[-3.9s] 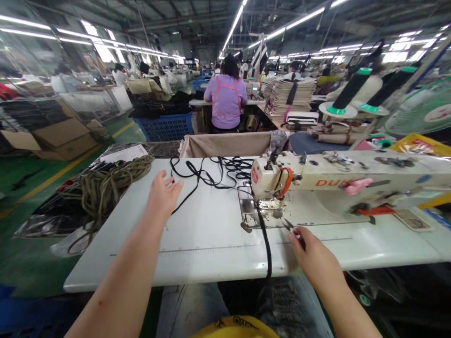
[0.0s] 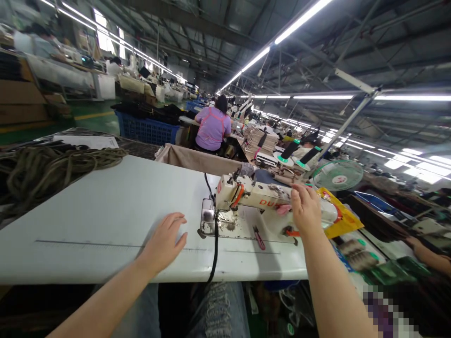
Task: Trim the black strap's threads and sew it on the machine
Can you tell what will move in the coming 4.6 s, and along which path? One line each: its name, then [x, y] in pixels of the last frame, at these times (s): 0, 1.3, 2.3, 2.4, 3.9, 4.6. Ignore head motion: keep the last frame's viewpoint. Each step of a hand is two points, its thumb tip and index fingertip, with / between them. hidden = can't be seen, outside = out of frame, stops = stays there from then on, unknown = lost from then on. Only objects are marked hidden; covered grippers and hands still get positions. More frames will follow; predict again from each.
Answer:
long black strap: [216, 230] [211, 244] [210, 259] [211, 259] [219, 254] [217, 250]
left hand: [184, 232]/[188, 225] [198, 307]/[202, 306] outside/[215, 332] outside/[217, 335] [234, 330]/outside [229, 307]/[223, 327]
right hand: [293, 190]/[289, 186] [237, 302]/[236, 317] [281, 314]/[282, 317] [269, 305]/[268, 308] [218, 239]/[213, 231] [216, 238]/[212, 228]

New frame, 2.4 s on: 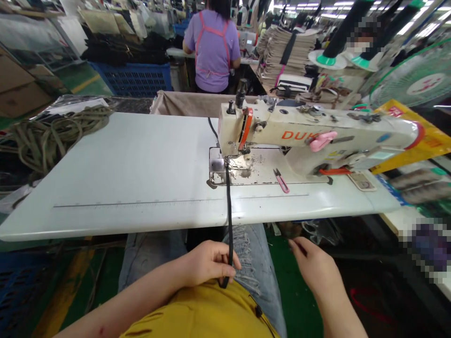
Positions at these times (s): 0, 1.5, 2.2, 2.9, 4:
long black strap: [229, 207] [235, 202] [233, 199] [236, 197] [238, 199]
left hand: [239, 275]/[238, 268] [251, 276]/[253, 288] [244, 255]/[241, 267] [241, 221]/[240, 230] [234, 248]/[237, 243]
right hand: [294, 242]/[292, 243] [230, 189]/[223, 181] stops

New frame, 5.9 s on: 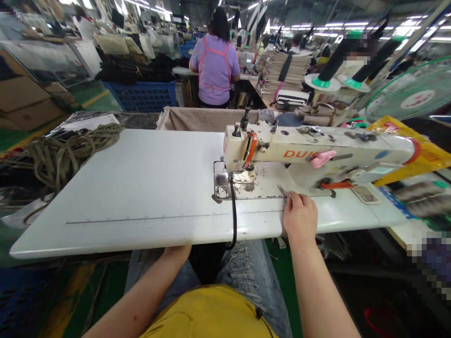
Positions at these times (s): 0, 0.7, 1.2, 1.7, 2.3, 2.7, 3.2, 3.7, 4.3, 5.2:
pink thread snips: [285, 193] [287, 197] [287, 197] [287, 197] [287, 197] [287, 197] [287, 197] [287, 197] [285, 195] [301, 167]
left hand: [201, 227]/[203, 227] [230, 271]/[234, 258] [231, 261]/[233, 261] [210, 265]/[206, 268] [211, 263]/[207, 267] [217, 262]/[219, 265] [217, 264]/[218, 269] [237, 269]/[240, 278] [241, 286]/[239, 287] [248, 290]/[246, 289]
right hand: [290, 197]/[289, 192] [268, 261]/[262, 263] [240, 280]/[231, 267] [325, 265]/[329, 259] [250, 250]/[247, 250] [300, 256]/[302, 249] [243, 242]/[240, 242] [314, 265]/[315, 269] [292, 198]/[288, 198] [248, 207]/[241, 193]

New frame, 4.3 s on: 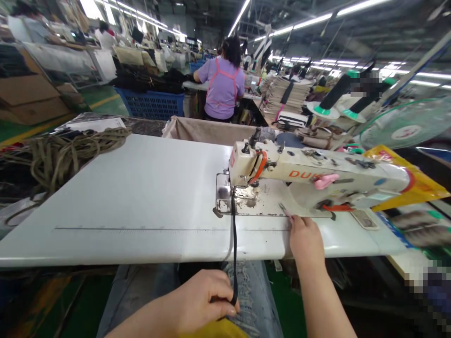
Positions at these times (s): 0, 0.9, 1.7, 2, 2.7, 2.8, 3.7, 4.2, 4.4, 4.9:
long black strap: [235, 230] [237, 222] [237, 220] [236, 221] [233, 213] [233, 213] [233, 213] [232, 207] [235, 204] [237, 205]
pink thread snips: [287, 214] [304, 187] stops
left hand: [240, 314]/[237, 316] [248, 320]/[245, 318] [252, 310]/[251, 310] [248, 290]/[252, 287] [240, 280]/[230, 280] [238, 281]/[225, 279] [237, 282]/[228, 282] [216, 185]/[222, 180] [221, 171]/[232, 168] [220, 168]/[230, 165]
right hand: [293, 218]/[289, 217] [250, 223]/[244, 208] [234, 219]/[228, 209] [234, 220]/[228, 208] [232, 222]/[227, 207] [233, 222]/[227, 207] [232, 222]/[228, 209] stops

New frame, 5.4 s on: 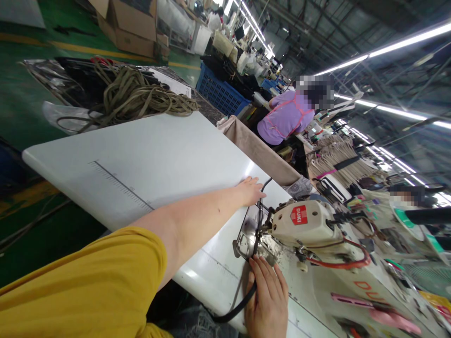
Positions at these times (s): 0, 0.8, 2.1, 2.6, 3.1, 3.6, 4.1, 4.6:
left hand: [254, 196]/[265, 198] [255, 196]/[265, 200] [255, 196]/[266, 199] [255, 194]/[262, 193] [257, 200]/[267, 205] [254, 189]/[259, 182] [259, 193]/[260, 183] [263, 201]/[263, 188]

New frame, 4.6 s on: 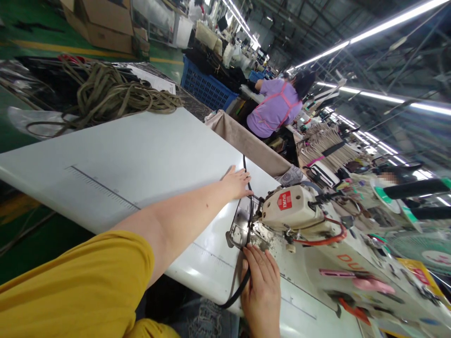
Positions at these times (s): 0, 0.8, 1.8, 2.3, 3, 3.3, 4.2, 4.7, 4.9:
left hand: [254, 192]/[254, 179] [253, 191]/[253, 179] [255, 187]/[256, 174] [250, 184]/[249, 170] [255, 195]/[258, 185] [257, 199]/[260, 188] [253, 193]/[255, 181] [255, 202]/[258, 188] [253, 192]/[253, 176]

